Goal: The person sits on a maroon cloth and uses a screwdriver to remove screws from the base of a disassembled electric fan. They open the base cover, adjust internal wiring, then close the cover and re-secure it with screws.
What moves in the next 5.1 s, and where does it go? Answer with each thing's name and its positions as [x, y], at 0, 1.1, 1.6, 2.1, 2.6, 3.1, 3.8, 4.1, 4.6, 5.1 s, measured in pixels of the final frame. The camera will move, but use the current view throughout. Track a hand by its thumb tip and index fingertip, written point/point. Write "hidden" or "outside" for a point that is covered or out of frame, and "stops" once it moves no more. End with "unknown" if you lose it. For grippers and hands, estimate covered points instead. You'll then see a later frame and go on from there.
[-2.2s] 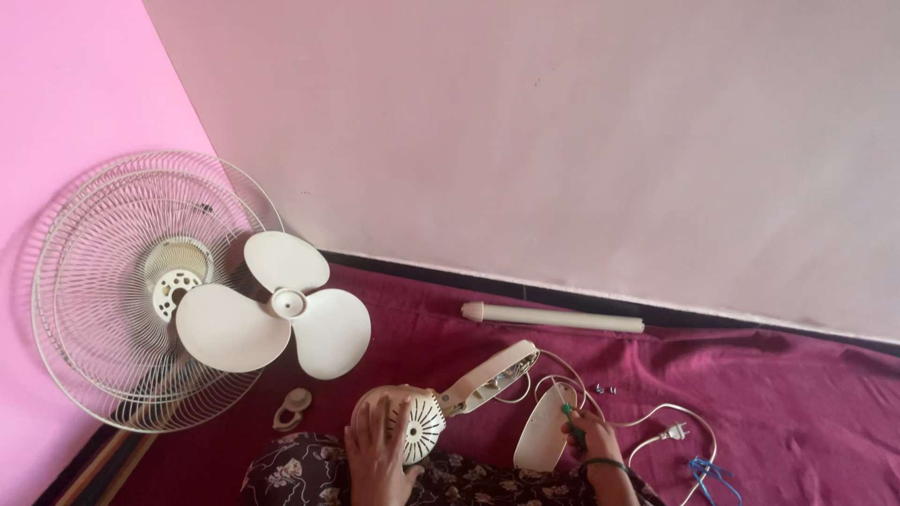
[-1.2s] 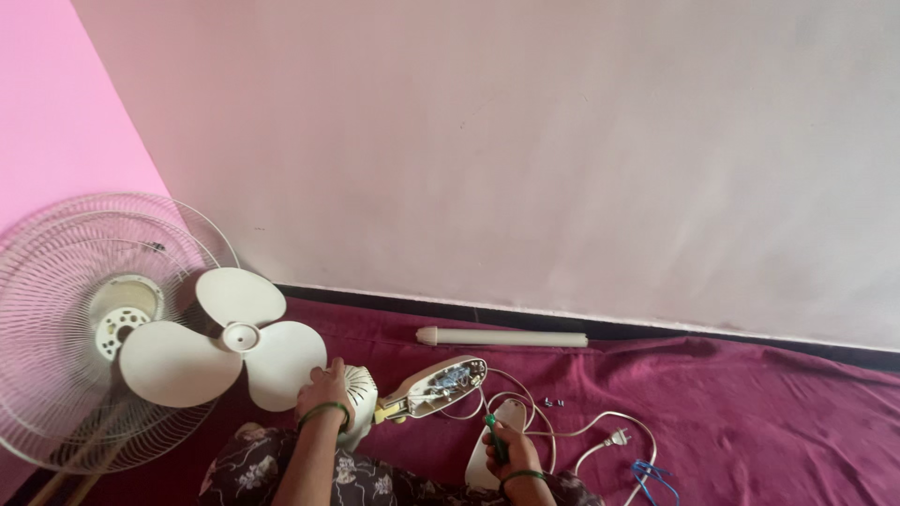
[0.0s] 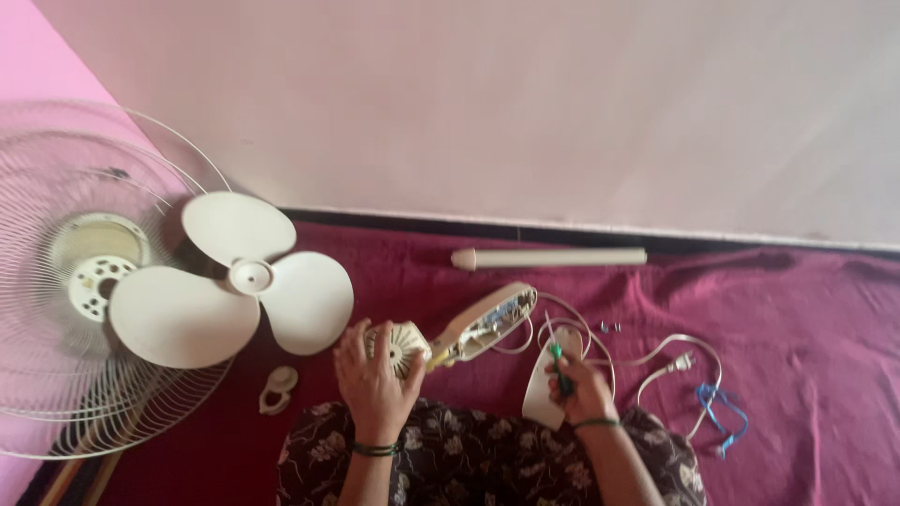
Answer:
green-handled screwdriver: [557, 353] [513, 338] [511, 345] [503, 348] [496, 348] [490, 351] [487, 350] [483, 353] [488, 346] [484, 358]
left hand: [420, 348]/[388, 326] [454, 347]/[443, 318] [451, 356]/[443, 326] [451, 355]/[446, 324] [449, 355]/[446, 325] [462, 333]/[449, 329] [442, 314]/[449, 324] [448, 312]/[450, 321] stops
right hand: [562, 362]/[551, 352] [516, 340]/[518, 329] [516, 344]/[518, 336] [506, 349]/[508, 342] [500, 350]/[500, 344] [492, 353]/[493, 347] [492, 354]/[487, 347] [488, 353]/[486, 349] [494, 348]/[491, 341] [491, 359]/[485, 354]

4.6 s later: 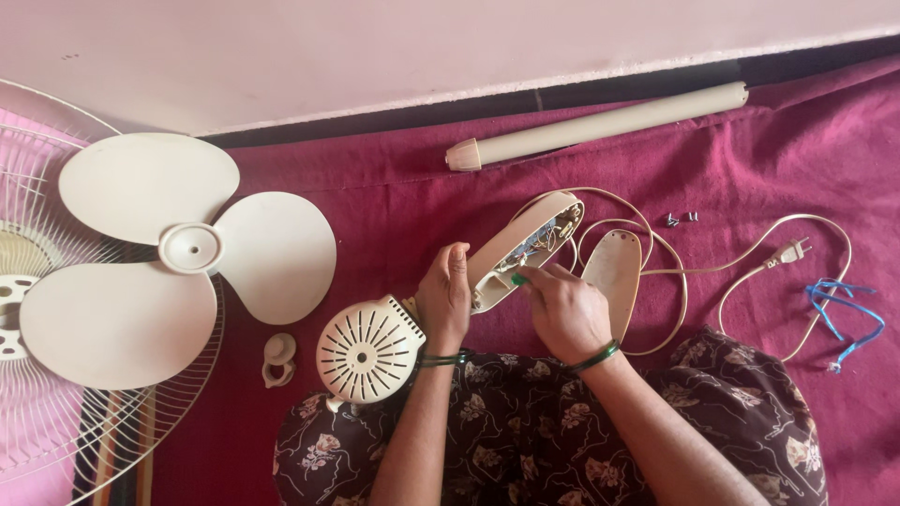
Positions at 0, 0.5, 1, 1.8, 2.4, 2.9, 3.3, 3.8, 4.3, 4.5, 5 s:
green-handled screwdriver: [519, 280] [516, 290] [530, 292] [560, 274] [552, 275] [549, 283] [545, 284] [551, 282] [545, 295] [556, 290] [553, 289]
right hand: [527, 282]/[522, 271] [525, 291]/[516, 282] [545, 301]/[548, 295] [567, 279]/[572, 279] [555, 280]/[558, 280] [556, 287]/[558, 288] [553, 286]/[550, 279] [554, 286]/[555, 273] [550, 296]/[548, 285] [562, 290]/[559, 285] [559, 291]/[556, 282]

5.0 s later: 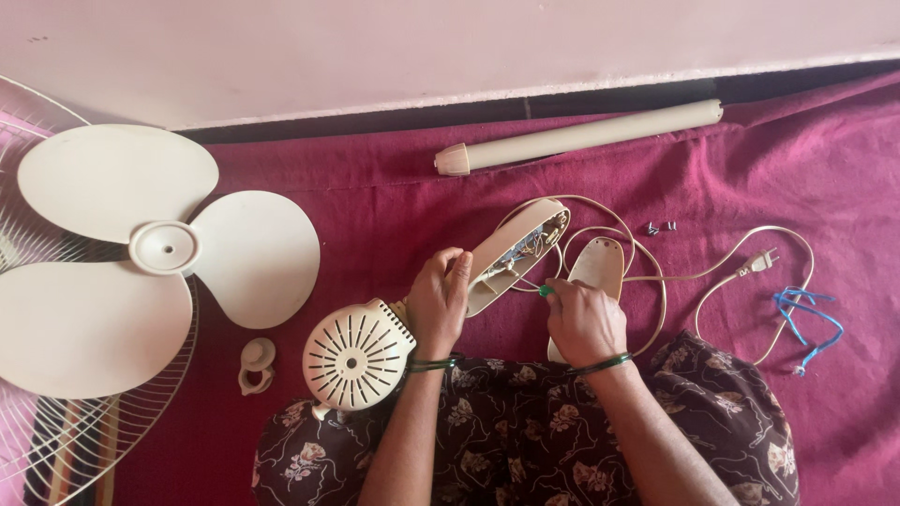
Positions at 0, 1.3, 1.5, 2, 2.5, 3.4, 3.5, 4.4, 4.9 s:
cream fan motor with attached switch housing: [489, 260] [467, 270] [472, 268] [475, 265] [476, 267] [478, 265] [478, 266] [472, 269] [483, 269]
green-handled screwdriver: [544, 291] [536, 293] [535, 295] [485, 314] [488, 308] [478, 288] [481, 292] [517, 281] [535, 269]
left hand: [468, 256]/[460, 255] [444, 272]/[449, 244] [465, 265]/[452, 236] [473, 251]/[457, 237] [475, 252]/[457, 238] [438, 230]/[443, 231] [436, 230]/[443, 231] [449, 237]/[446, 229] [483, 266]/[451, 233]
right hand: [551, 293]/[547, 284] [544, 295]/[537, 284] [541, 299]/[538, 288] [494, 321]/[485, 301] [498, 317]/[491, 297] [487, 304]/[483, 278] [487, 305]/[484, 280] [525, 287]/[519, 271] [541, 276]/[539, 261]

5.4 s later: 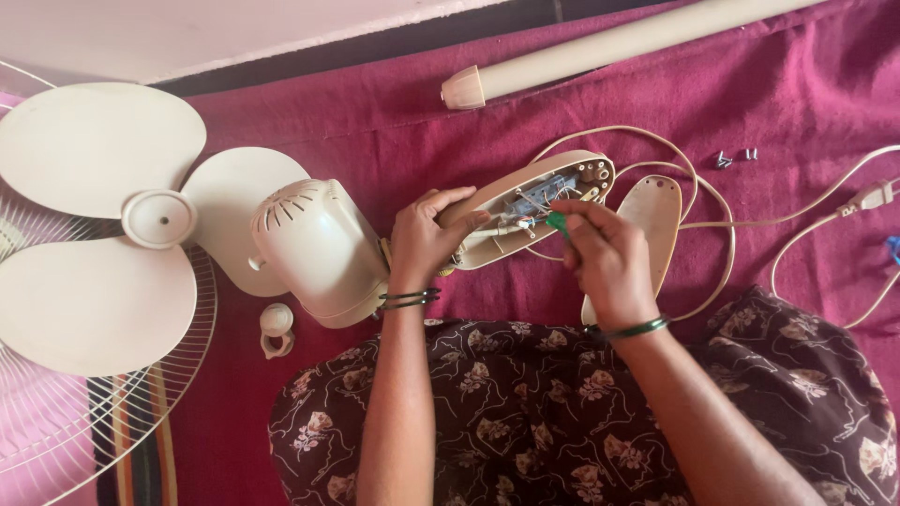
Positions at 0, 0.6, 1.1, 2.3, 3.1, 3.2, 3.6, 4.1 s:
green-handled screwdriver: [555, 221] [530, 247] [567, 241] [566, 220] [561, 230] [561, 224] [569, 224] [609, 208]
right hand: [573, 217]/[552, 204] [540, 249]/[524, 239] [570, 248]/[575, 217] [566, 227]/[569, 209] [565, 233]/[566, 216] [562, 231]/[565, 214] [572, 226]/[573, 211] [608, 213]/[619, 195]

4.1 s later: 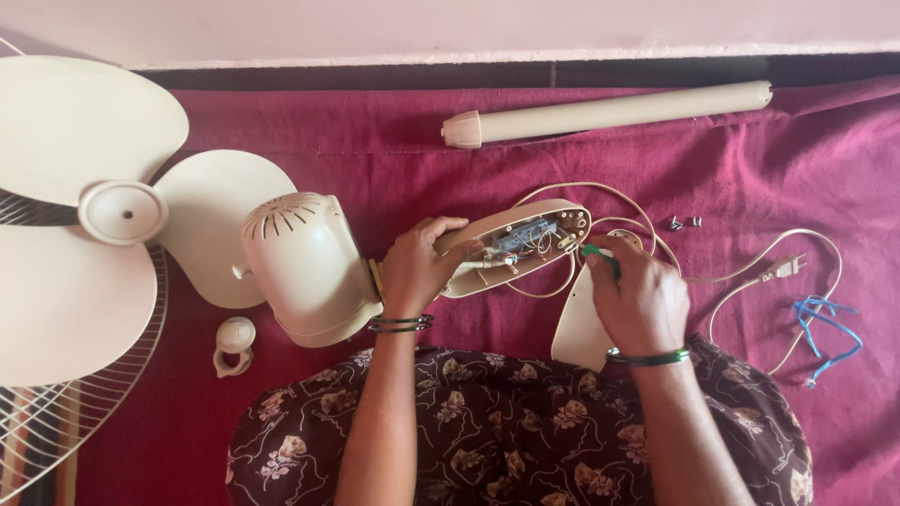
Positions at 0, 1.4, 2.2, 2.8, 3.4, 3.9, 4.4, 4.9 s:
green-handled screwdriver: [591, 250] [585, 243] [590, 240] [555, 244] [530, 249] [532, 246] [527, 251] [557, 248]
right hand: [591, 255]/[598, 240] [585, 247]/[590, 234] [594, 243]/[593, 231] [557, 252]/[566, 239] [533, 260]/[538, 241] [535, 259]/[539, 239] [526, 263]/[531, 241] [568, 245]/[570, 236]

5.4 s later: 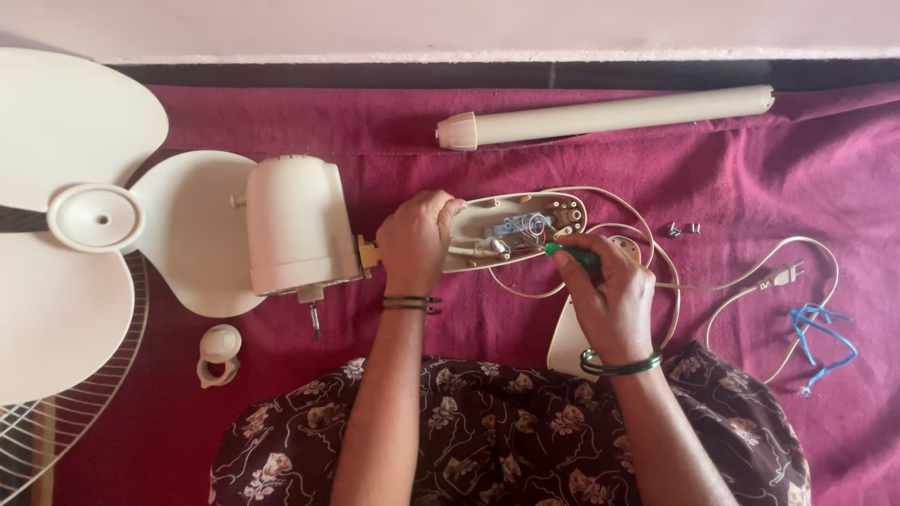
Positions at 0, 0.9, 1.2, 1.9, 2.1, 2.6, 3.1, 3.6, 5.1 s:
green-handled screwdriver: [553, 249] [539, 245] [549, 246] [535, 254] [546, 250] [539, 251] [522, 260] [516, 259] [547, 257]
right hand: [559, 254]/[565, 241] [544, 261]/[549, 237] [557, 255]/[562, 235] [546, 262]/[550, 244] [556, 258]/[562, 240] [554, 265]/[557, 243] [534, 267]/[536, 249] [530, 273]/[531, 255] [564, 260]/[569, 247]

